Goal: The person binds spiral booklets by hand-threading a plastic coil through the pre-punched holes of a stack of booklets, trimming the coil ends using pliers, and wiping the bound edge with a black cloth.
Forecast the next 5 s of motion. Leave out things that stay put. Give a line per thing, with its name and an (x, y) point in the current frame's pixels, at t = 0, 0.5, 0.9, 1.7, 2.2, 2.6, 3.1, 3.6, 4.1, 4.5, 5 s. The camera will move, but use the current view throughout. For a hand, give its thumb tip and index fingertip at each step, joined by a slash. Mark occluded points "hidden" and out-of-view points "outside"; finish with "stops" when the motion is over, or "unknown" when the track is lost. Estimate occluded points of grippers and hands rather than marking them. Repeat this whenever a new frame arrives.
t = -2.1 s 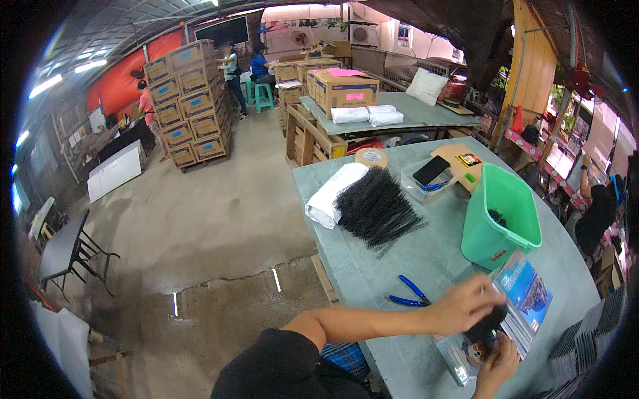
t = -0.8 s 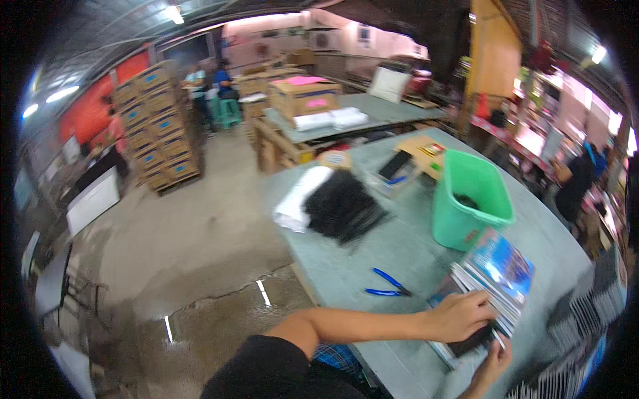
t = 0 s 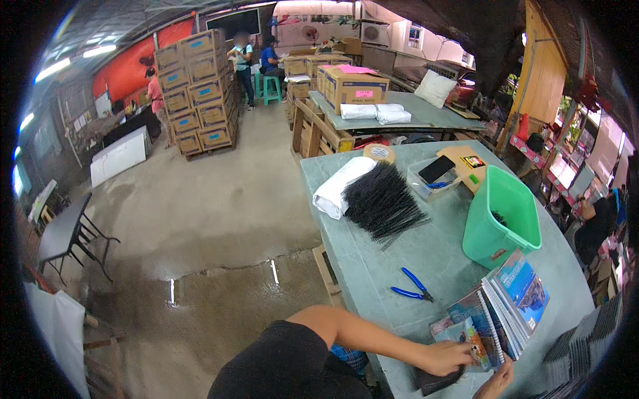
black rounded wiping pad: (437, 380) (420, 372) stops
blue-handled pliers: (413, 286) (413, 286) (413, 286) (413, 286) (413, 286) (413, 286) (416, 296) (458, 295) (464, 305) (450, 297) (431, 279)
blue-covered booklet: (477, 324) (480, 319) (479, 319) (476, 322) (473, 324) (480, 335) (492, 335) (495, 331) (492, 335) (485, 330) (488, 323)
left hand: (460, 372)/(471, 362) (492, 355)/(499, 346) (497, 370)/(501, 362) (493, 358)/(501, 358) (491, 372)/(496, 367) (466, 357)/(478, 345) (404, 301)/(417, 291) (445, 309)/(446, 306) (454, 304)/(451, 315) (437, 310)/(439, 305) (411, 287)/(416, 275)
right hand: (507, 362)/(504, 354) (500, 365)/(501, 363) (500, 366)/(501, 363) (491, 366)/(493, 365) (488, 370)/(490, 369) (493, 371)/(499, 366) (473, 299)/(478, 289) (473, 299)/(473, 280) (473, 297)/(478, 287) (476, 285)/(486, 279) (483, 335)/(494, 337)

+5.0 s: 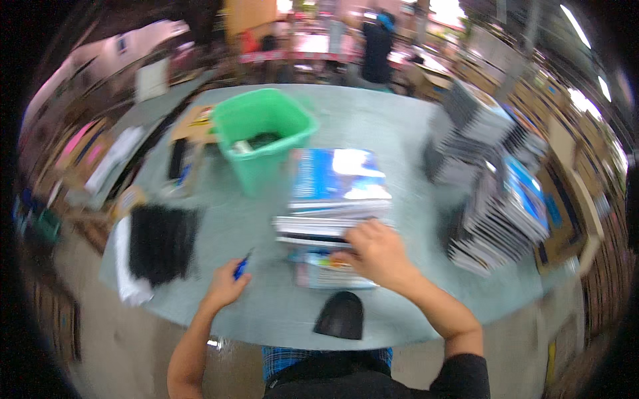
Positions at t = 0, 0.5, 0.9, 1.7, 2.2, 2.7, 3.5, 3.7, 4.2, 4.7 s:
blue-handled pliers: (241, 267) (255, 253) (255, 254) (238, 264) stops
blue-covered booklet: (327, 243) (347, 219) (540, 160) (522, 191) stops
blue-covered booklet: hidden hidden (335, 242) (335, 242) (335, 242) (353, 250) (349, 238) (351, 239) (350, 242) (335, 247)
black plastic spiral coil: hidden hidden hidden hidden (193, 255) (155, 245) (251, 267) (255, 269) (252, 266) (251, 264)
left hand: (248, 276)/(241, 262) (257, 261)/(246, 250) (256, 263)/(245, 250) (282, 256)/(266, 234) (198, 264)/(190, 266) (161, 242)/(158, 239) (269, 255)/(266, 246) (275, 252)/(273, 248) (272, 250)/(268, 249) (264, 245)/(266, 245)
right hand: (337, 253)/(350, 243) (387, 209)/(393, 195) (535, 117)/(529, 96) (435, 200)/(434, 190) (377, 215)/(383, 207) (320, 260)/(306, 252) (283, 243)/(293, 237) (289, 247)/(288, 239) (290, 249)/(283, 239) (291, 245)/(284, 235)

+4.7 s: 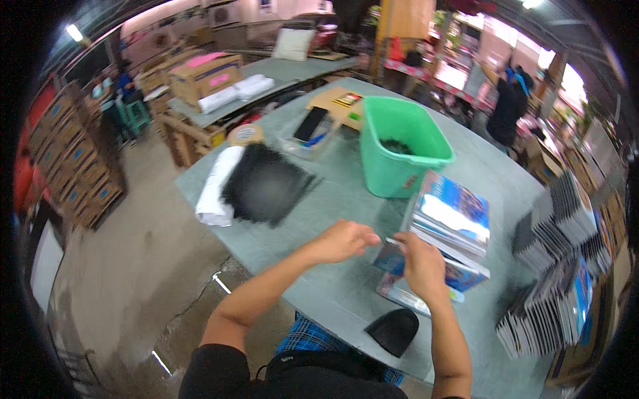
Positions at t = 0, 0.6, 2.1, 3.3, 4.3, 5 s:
black rounded wiping pad: (393, 331) (398, 334) (414, 285) (448, 289) (364, 313) (351, 310)
black plastic spiral coil: (355, 246) (348, 253) (380, 236) (425, 239) (420, 254) (426, 251)
left hand: (380, 236)/(378, 237) (402, 322)/(406, 303) (403, 267)/(414, 255) (438, 266)/(447, 252) (366, 302)/(371, 290) (447, 276)/(456, 263)
right hand: (400, 248)/(398, 236) (398, 245)/(404, 234) (443, 275)/(446, 268) (468, 276)/(453, 272) (456, 278)/(456, 271) (445, 281)/(447, 282)

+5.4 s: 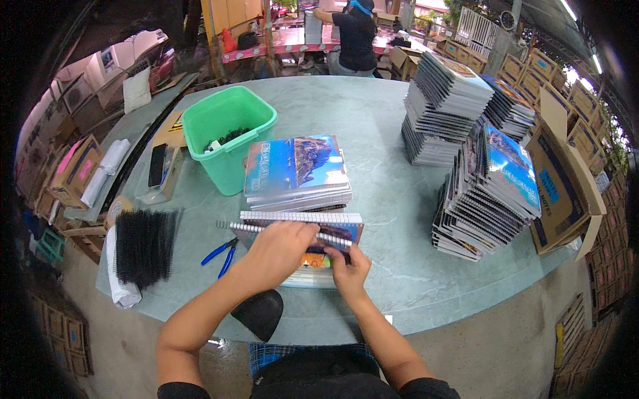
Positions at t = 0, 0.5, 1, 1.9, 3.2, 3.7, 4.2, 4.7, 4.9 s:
blue-handled pliers: (223, 254) (223, 254) (223, 254) (212, 257) (231, 241) (214, 261) (220, 250) stops
blue-covered booklet: (300, 242) (288, 227) (300, 232) (290, 229) (294, 229) (269, 230) (318, 193) (513, 168) (506, 164)
black plastic spiral coil: (287, 231) (286, 216) (287, 222) (280, 218) (290, 220) (269, 218) (327, 168) hidden hidden
left hand: (310, 246)/(312, 233) (346, 238)/(346, 226) (302, 234)/(301, 217) (220, 267)/(215, 258) (238, 247)/(237, 252) (220, 265)/(209, 254) (224, 258)/(211, 243) (227, 256)/(213, 242) (220, 256)/(207, 243)
right hand: (330, 250)/(330, 245) (335, 233)/(333, 232) (331, 237)/(332, 227) (235, 229)/(228, 217) (241, 225)/(242, 213) (267, 199)/(266, 166) (388, 200)/(387, 181) (540, 193)/(540, 186) (534, 187)/(534, 178)

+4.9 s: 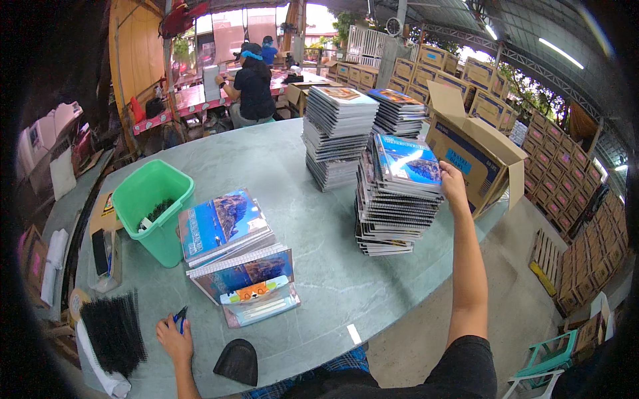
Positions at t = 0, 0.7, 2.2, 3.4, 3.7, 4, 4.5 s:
bunch of punched unbound booklets: (243, 271) (243, 271) (254, 261) (252, 283) (252, 273) stops
left hand: (184, 324)/(168, 316) (308, 334)/(308, 336) (234, 277)/(204, 272) (144, 331)/(140, 333) (151, 338)/(145, 339) (139, 330)/(136, 329) (129, 326)/(125, 328)
right hand: (441, 170)/(439, 162) outside (291, 221)/(291, 237) (252, 298)/(239, 296) (223, 275)/(226, 264) (215, 270)/(226, 258) (222, 281)/(220, 271)

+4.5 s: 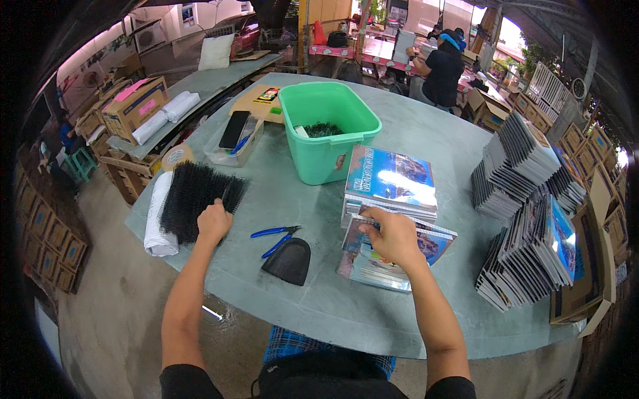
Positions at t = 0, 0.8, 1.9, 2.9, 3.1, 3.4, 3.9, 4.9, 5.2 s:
black rounded wiping pad: (288, 261) (288, 261) (288, 261) (288, 261) (288, 261) (287, 232) (279, 231) stops
bunch of punched unbound booklets: (399, 238) (398, 236) (415, 228) (387, 239) (393, 239) (393, 243) (391, 237) (389, 236) (394, 234)
black plastic spiral coil: (225, 195) (297, 215) (340, 217) (306, 279) (266, 284) (243, 279) (282, 293) (297, 273) (311, 220)
left hand: (224, 207)/(217, 207) (314, 218)/(306, 203) (361, 235)/(367, 211) (334, 221)/(334, 231) (289, 282)/(287, 268) (295, 258)/(291, 247) (327, 252)/(324, 224) (324, 217)/(325, 228) (317, 222)/(317, 213)
right hand: (363, 230)/(367, 221) (397, 238)/(407, 219) (447, 233)/(459, 220) (438, 224)/(441, 220) (376, 237)/(386, 215) (361, 239)/(358, 225) (344, 230)/(349, 221) (342, 232)/(338, 219) (340, 226)/(344, 218)

